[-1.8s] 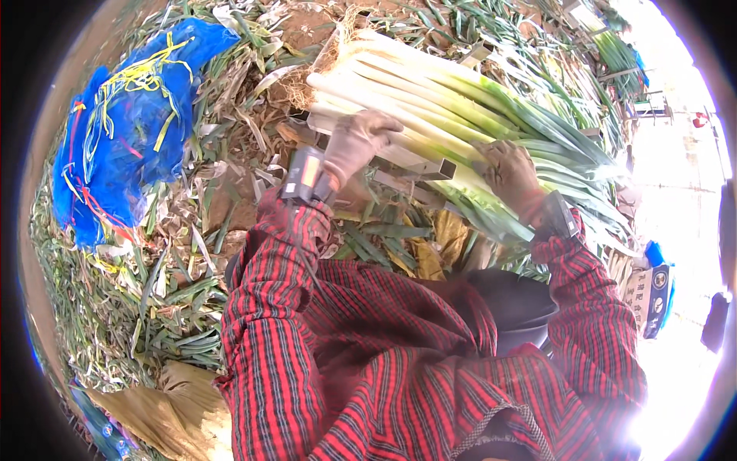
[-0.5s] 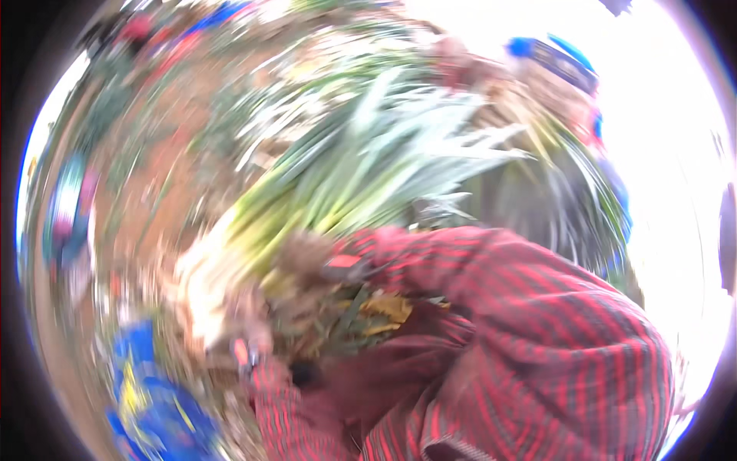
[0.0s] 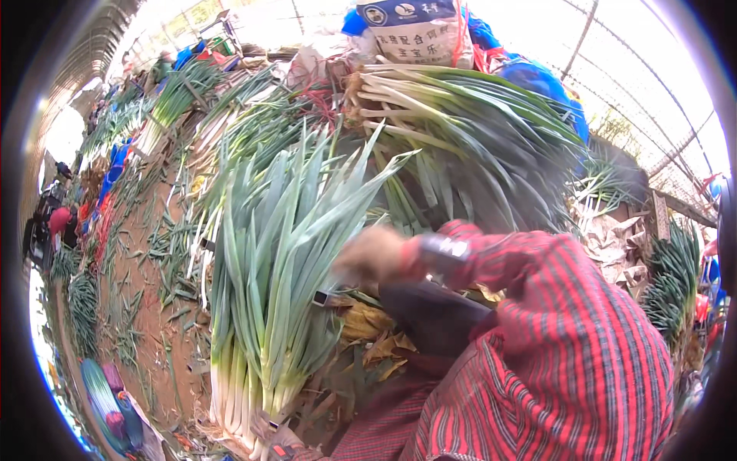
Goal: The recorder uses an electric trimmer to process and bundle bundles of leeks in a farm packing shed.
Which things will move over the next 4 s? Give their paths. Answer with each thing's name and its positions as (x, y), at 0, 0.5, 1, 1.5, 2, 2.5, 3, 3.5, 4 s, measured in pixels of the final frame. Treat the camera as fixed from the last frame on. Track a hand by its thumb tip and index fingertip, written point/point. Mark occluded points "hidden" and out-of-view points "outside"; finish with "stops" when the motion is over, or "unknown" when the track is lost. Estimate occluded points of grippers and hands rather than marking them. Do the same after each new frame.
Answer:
small bunch of leeks: hidden hidden hidden hidden hidden hidden (263, 242) (265, 240) (230, 79)
left hand: (270, 417)/(257, 411) (275, 423)/(258, 421) (279, 430)/(264, 429) (282, 434)/(274, 433) (282, 434)/(281, 434) (279, 433)/(280, 435) (282, 433)/(277, 432) (278, 431)/(277, 431) (277, 420)/(273, 418)
right hand: (348, 279)/(340, 273) (444, 230)/(442, 231) (385, 191)/(389, 190) (334, 123)/(333, 117) (257, 210)/(254, 208) (259, 206)/(253, 198) (285, 237)/(277, 231) (281, 234)/(274, 230) (250, 72)/(241, 67)

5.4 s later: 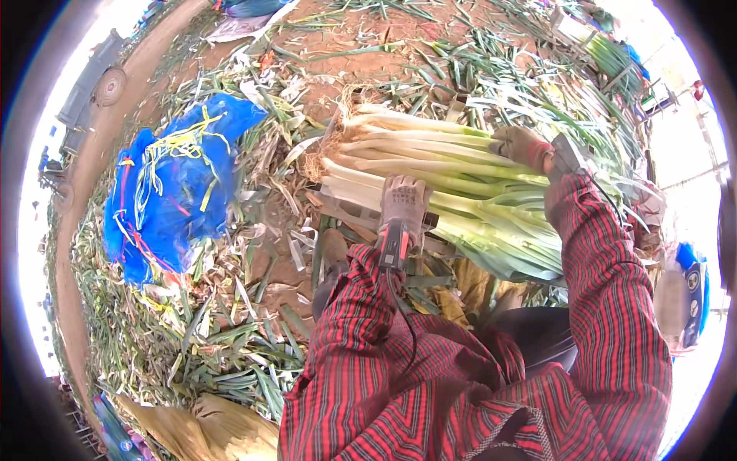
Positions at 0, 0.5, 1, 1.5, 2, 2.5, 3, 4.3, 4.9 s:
small bunch of leeks: (472, 138) (470, 143) (468, 138) (543, 74) (478, 140) (470, 140) (467, 137) hidden hidden
left hand: (427, 189)/(421, 189) (434, 187)/(422, 186) (435, 189)/(421, 185) (431, 189)/(421, 188) (432, 191)/(421, 189) (433, 192)/(421, 189) (379, 142)/(376, 125) (413, 163)/(413, 139) (433, 153)/(423, 134)
right hand: (491, 149)/(494, 145) (484, 153)/(481, 154) (504, 143)/(494, 143) (578, 91)/(567, 78) (474, 177)/(471, 147) (483, 161)/(480, 136) (462, 162)/(464, 136) (506, 145)/(516, 144) (627, 344)/(633, 343)

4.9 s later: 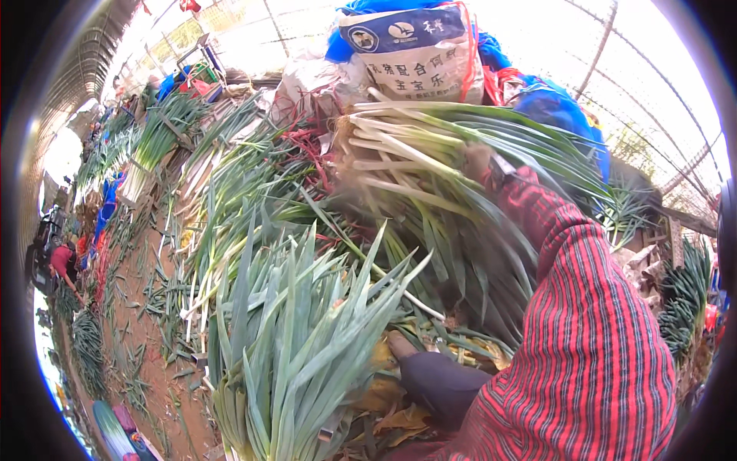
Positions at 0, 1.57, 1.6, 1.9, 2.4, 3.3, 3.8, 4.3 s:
handful of leeks: (466, 150) (439, 130) (401, 133) (134, 392) (235, 452) (235, 455) (237, 448) (239, 438)
left hand: (253, 452)/(240, 451) outside outside outside outside (283, 460)/(279, 459) (287, 460)/(280, 460) outside
right hand: (456, 166)/(455, 151) (384, 122)/(369, 79) (326, 141)/(317, 94) (165, 397)/(139, 385) (249, 450)/(234, 445) (261, 453)/(236, 453) (265, 450)/(245, 449) (270, 450)/(251, 449)

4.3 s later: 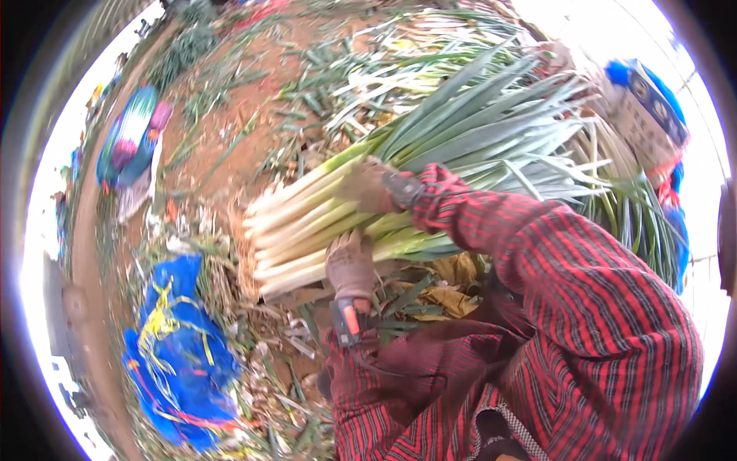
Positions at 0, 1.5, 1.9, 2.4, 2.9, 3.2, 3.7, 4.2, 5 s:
handful of leeks: hidden hidden (627, 172) (631, 196) (630, 173) (638, 179) (632, 188) (687, 170) (348, 164)
left hand: (367, 237)/(360, 230) (392, 152)/(381, 143) (382, 150)/(374, 143) (368, 153)/(360, 146) (369, 154)/(358, 147) (354, 158)/(346, 152) (374, 154)/(363, 149) (399, 142)/(388, 132) (355, 249)/(338, 240)
right hand: (360, 209)/(338, 194) (443, 135)/(450, 117) (582, 157)/(583, 150) (627, 208)/(629, 207) (624, 182)/(626, 181) (637, 182)/(640, 175) (630, 196)/(632, 190) (683, 173)/(683, 167) (373, 185)/(365, 174)

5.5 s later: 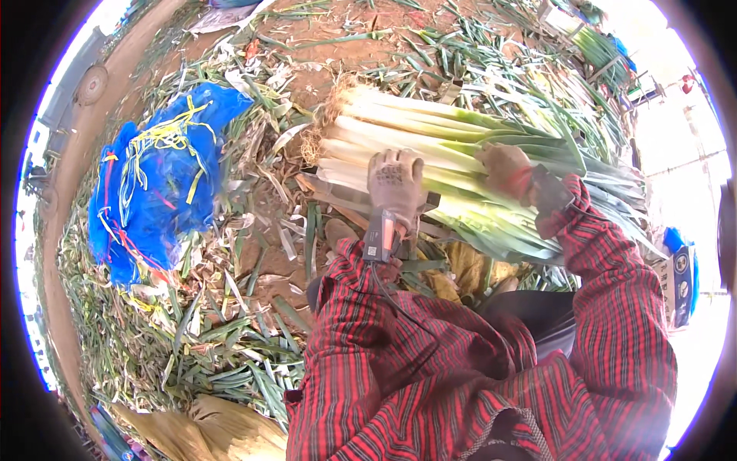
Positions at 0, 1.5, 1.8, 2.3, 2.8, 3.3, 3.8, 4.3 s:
single leek: hidden hidden hidden hidden (600, 329) (600, 329) (600, 329) (607, 306)
left hand: (422, 162)/(410, 153) (412, 137)/(408, 121) (397, 138)/(396, 125) (396, 119)/(393, 106) (450, 112)/(446, 95) (482, 118)/(479, 100) (458, 115)/(457, 97) unknown
right hand: (480, 177)/(478, 162) (453, 150)/(464, 152) (521, 157)/(509, 158) (601, 193)/(600, 189) (615, 316)/(624, 315) (621, 326)/(628, 334) (623, 327)/(630, 334) (601, 299)/(599, 302)

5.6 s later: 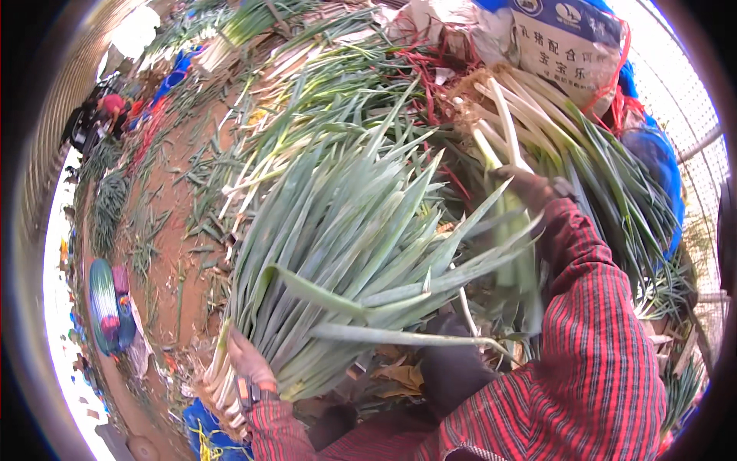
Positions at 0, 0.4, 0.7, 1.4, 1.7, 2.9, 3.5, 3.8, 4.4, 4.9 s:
single leek: (501, 175) (587, 204) (640, 111) (199, 331) (221, 335) (235, 327) (240, 328) (240, 328) hidden hidden
left hand: (233, 330)/(230, 325) (239, 318)/(239, 313) (241, 317)/(232, 312) (243, 374)/(236, 367) (245, 350)/(238, 345) (229, 362)/(221, 352) (228, 365)/(225, 357) (230, 368)/(226, 358) (217, 336)/(216, 332) (230, 305)/(220, 293)
right hand: (489, 171)/(486, 181) (596, 208)/(585, 211) (626, 120)/(616, 105) (207, 304)/(197, 304) (226, 319)/(216, 314) (241, 327)/(235, 309) (267, 263)/(260, 245) (283, 254)/(287, 224) (269, 276)/(273, 237) (513, 160)/(516, 155)

